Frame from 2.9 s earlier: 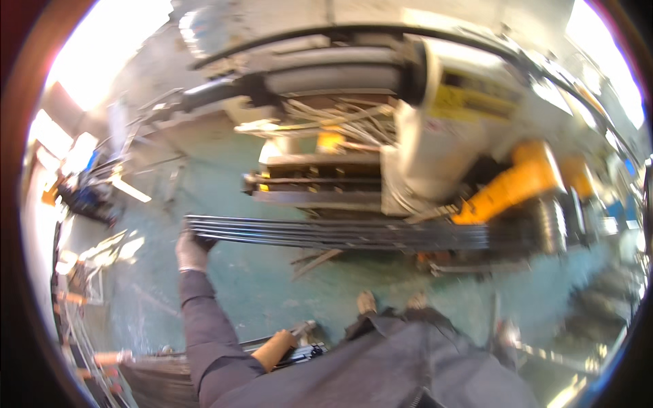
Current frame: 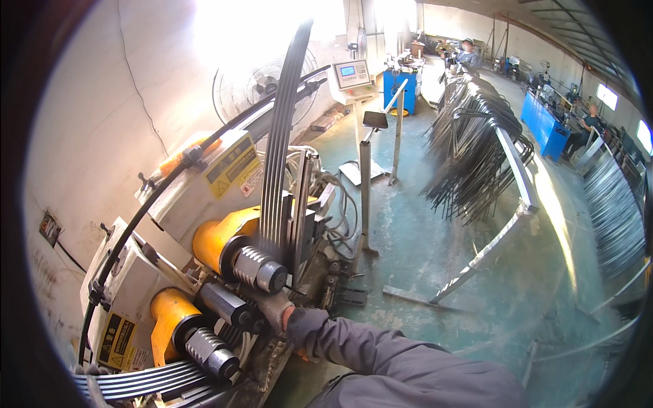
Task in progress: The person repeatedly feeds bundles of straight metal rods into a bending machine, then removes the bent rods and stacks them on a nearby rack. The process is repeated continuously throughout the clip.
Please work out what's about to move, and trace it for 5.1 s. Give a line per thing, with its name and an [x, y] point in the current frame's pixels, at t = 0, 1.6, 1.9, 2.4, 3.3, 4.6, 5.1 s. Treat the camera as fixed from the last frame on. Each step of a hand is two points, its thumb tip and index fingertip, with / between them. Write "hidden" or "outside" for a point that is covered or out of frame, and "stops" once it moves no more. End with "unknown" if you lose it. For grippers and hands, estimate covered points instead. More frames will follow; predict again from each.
right hand: [243, 288]/[240, 285] [240, 290]/[241, 284] [241, 288]/[241, 284] [252, 301]/[248, 292] [260, 304]/[248, 295] unknown

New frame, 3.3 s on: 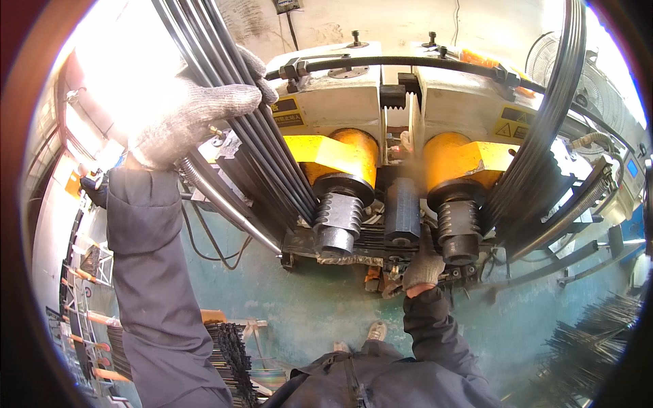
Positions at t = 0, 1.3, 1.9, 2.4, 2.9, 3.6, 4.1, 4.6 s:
bundle of dark metal rods: [383, 243] outside hidden hidden outside hidden hidden hidden
right hand: [418, 237]/[420, 220] [201, 402]/[204, 397] unknown

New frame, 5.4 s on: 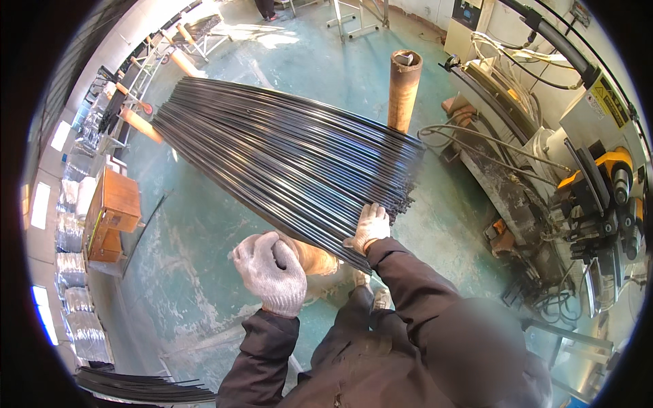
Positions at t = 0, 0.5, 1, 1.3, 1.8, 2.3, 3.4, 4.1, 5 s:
bundle of dark metal rods: hidden hidden hidden hidden hidden [286, 161] [584, 218] [596, 195] [600, 216]
left hand: [279, 244]/[278, 238] [283, 242]/[280, 235] [319, 272]/[315, 264] [327, 279]/[323, 272] [343, 272]/[340, 263] [353, 229]/[356, 227] [548, 99]/[544, 98] [518, 69]/[520, 78] [526, 75]/[529, 82]
right hand: [349, 239]/[370, 207] [353, 232]/[362, 226] [354, 234]/[359, 223] [354, 232]/[361, 220] [361, 228]/[365, 221] [387, 224]/[402, 226] [588, 295]/[590, 283] [614, 251]/[614, 247] [609, 239]/[601, 232]

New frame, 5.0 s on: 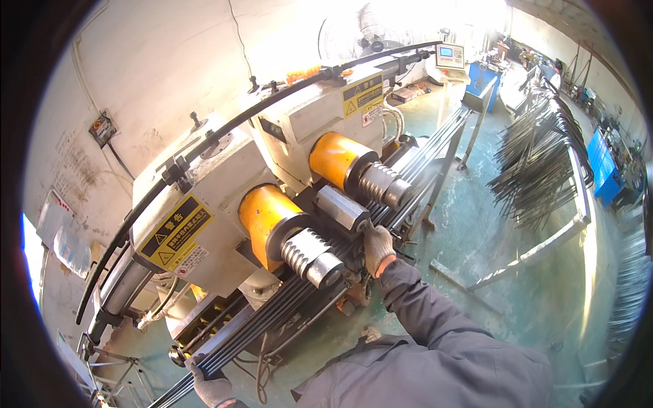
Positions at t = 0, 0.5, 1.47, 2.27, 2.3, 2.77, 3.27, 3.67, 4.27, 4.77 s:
bundle of dark metal rods: [342, 250] [341, 263] [252, 338] [333, 292] [334, 294] [333, 321] [350, 257] [338, 246] [338, 251] [348, 245]
left hand: [192, 365]/[197, 356] [196, 361]/[199, 350] outside/[158, 402] outside outside [258, 377]/[264, 370] [225, 370]/[232, 355] [198, 376]/[201, 366] [137, 359]/[140, 350] [115, 256]/[110, 243]
right hand: [367, 216]/[358, 233] [391, 238]/[384, 245] [421, 301]/[425, 305] [397, 301]/[400, 308] [397, 299]/[399, 306] [401, 281]/[406, 286] [389, 264]/[387, 264] [381, 218]/[369, 220] [363, 216]/[355, 217] [354, 210]/[350, 205]

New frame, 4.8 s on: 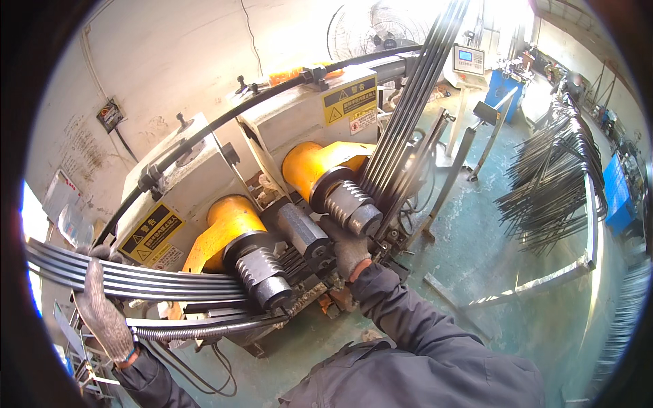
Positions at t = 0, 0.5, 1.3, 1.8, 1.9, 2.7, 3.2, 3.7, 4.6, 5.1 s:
left hand: [91, 261]/[90, 247] [140, 180]/[136, 169] [126, 166]/[134, 159] [118, 158]/[113, 131] [114, 160]/[110, 135] [135, 211]/[129, 185] [136, 212]/[127, 185] [144, 231]/[153, 209] unknown
right hand: [323, 229]/[322, 221] [324, 229]/[323, 221] [321, 231]/[321, 219] [317, 227]/[319, 216] [314, 231]/[318, 218] [325, 232]/[321, 227] [323, 232]/[319, 228] [330, 241]/[327, 232] outside unknown

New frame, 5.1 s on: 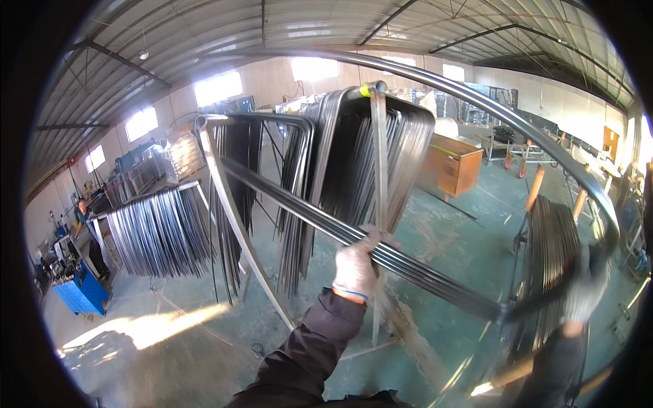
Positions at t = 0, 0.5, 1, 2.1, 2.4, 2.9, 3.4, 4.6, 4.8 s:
bundle of dark metal rods: [561, 296] [355, 99] hidden hidden hidden hidden hidden hidden hidden
bundle of dark metal rods: hidden hidden hidden hidden [571, 326] outside hidden hidden hidden
left hand: [374, 232]/[379, 233] [279, 200]/[282, 194] [264, 222]/[272, 219] [588, 324]/[585, 321] [569, 370]/[566, 370] [551, 384]/[546, 394] unknown
right hand: [587, 249]/[581, 256] [353, 107]/[354, 106] [442, 333]/[444, 321] [539, 386]/[537, 388] [548, 385]/[546, 394] unknown

